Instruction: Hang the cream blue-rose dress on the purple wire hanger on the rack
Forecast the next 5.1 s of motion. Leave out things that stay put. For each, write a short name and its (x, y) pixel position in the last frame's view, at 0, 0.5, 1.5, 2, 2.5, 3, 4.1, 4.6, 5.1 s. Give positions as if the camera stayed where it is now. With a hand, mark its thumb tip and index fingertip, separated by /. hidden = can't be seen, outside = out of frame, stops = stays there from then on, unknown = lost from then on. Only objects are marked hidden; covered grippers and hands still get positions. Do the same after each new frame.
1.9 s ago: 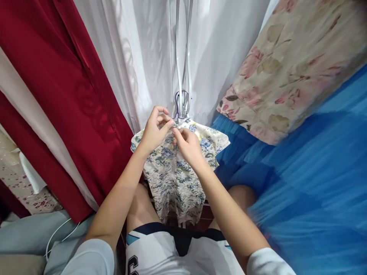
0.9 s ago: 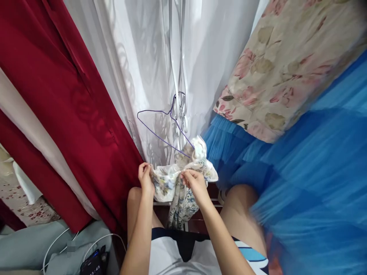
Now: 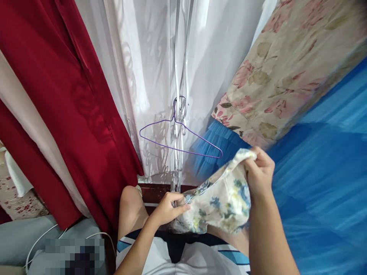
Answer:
cream dress with blue roses: (213, 202) (185, 187) (176, 172) (179, 172) (176, 172) (183, 170) (179, 172) (179, 178) (181, 173)
purple wire hanger: (178, 136) (178, 136) (172, 130) (174, 130) (173, 129) (174, 121) (207, 134) (186, 136) (189, 125)
left hand: (192, 207)/(186, 210) (161, 175)/(163, 178) (134, 144)/(136, 131) (134, 139)/(141, 139) (145, 124)/(148, 119) (154, 125)/(155, 125) (144, 159)/(164, 156) (164, 187)/(158, 176) (164, 196)/(158, 183)
right hand: (234, 156)/(244, 163) (197, 137)/(194, 138) (193, 137)/(191, 139) (202, 133)/(195, 136) (211, 135)/(205, 137) (232, 126)/(223, 131) (218, 167)/(227, 153) (215, 160)/(220, 139) (174, 194)/(180, 204)

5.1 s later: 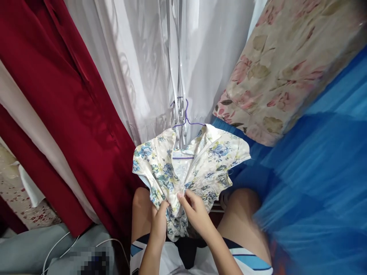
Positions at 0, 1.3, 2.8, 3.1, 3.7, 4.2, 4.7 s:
cream dress with blue roses: (185, 176) (194, 176) (188, 174) (191, 173) (189, 175) (188, 175) (195, 170)
left hand: (169, 200)/(162, 187) (192, 189)/(191, 194) (184, 139)/(189, 135) (186, 138)/(189, 137) (186, 137)/(183, 136) (178, 132)/(174, 135) (146, 157)/(140, 159)
right hand: (179, 198)/(186, 208) (192, 204)/(203, 217) (187, 134)/(185, 145) (192, 145)/(199, 154) (190, 145)/(191, 152) (186, 154)/(187, 161) (192, 180)/(191, 189)

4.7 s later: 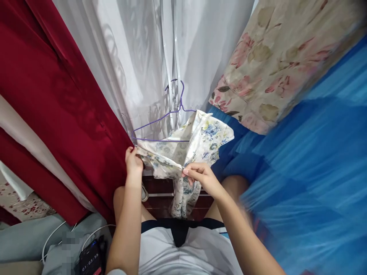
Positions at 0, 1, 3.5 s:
cream dress with blue roses: (189, 159) (222, 184) (183, 167)
left hand: (139, 147)/(133, 149) (213, 179)/(214, 178) (136, 140)/(138, 137)
right hand: (186, 169)/(184, 178) (233, 179)/(230, 183) unknown

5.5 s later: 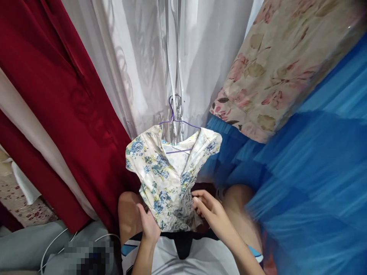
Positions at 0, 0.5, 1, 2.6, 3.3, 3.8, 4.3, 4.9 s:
cream dress with blue roses: (171, 180) (170, 177) (176, 165) (175, 169) (186, 167) (186, 202) (205, 184) (191, 177)
right hand: (194, 196)/(192, 195) (182, 183)/(186, 192) (178, 175)/(182, 183) (176, 146)/(180, 152) (180, 177)/(186, 184) (183, 191)/(184, 185) (222, 153)/(223, 155) (195, 134)/(193, 135)

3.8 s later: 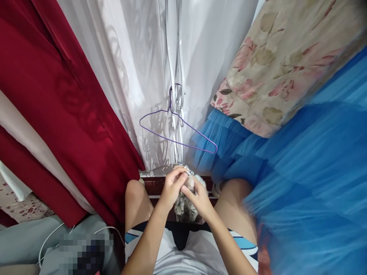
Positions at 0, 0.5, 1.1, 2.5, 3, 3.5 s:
cream dress with blue roses: (186, 199) (206, 181) (191, 173) (182, 168) (181, 164) (183, 167)
purple wire hanger: (175, 129) (175, 129) (175, 129) hidden hidden (173, 122)
left hand: (186, 173)/(189, 174) (197, 185)/(193, 182) (173, 174)/(172, 177) (132, 134)/(135, 135) (139, 125)/(145, 123) (149, 120)/(152, 118)
right hand: (183, 188)/(183, 182) (225, 148)/(225, 150) (196, 128)/(194, 128) unknown

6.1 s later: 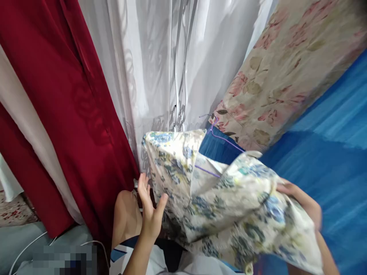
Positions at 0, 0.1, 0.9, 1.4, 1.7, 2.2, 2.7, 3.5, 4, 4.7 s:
cream dress with blue roses: hidden (206, 187) (191, 190) (177, 188) (169, 183) (170, 182) (176, 180) (181, 177) (173, 173) (180, 223)
purple wire hanger: hidden (204, 138) (193, 144) (187, 146) stops
left hand: (164, 192)/(143, 175) (159, 182)/(139, 169) (160, 204)/(158, 199) (159, 209)/(157, 207) (157, 208)/(155, 206) (159, 212)/(148, 201) (179, 214)/(183, 216) (188, 150)/(192, 148) (138, 135)/(139, 135) (187, 191)/(190, 192)

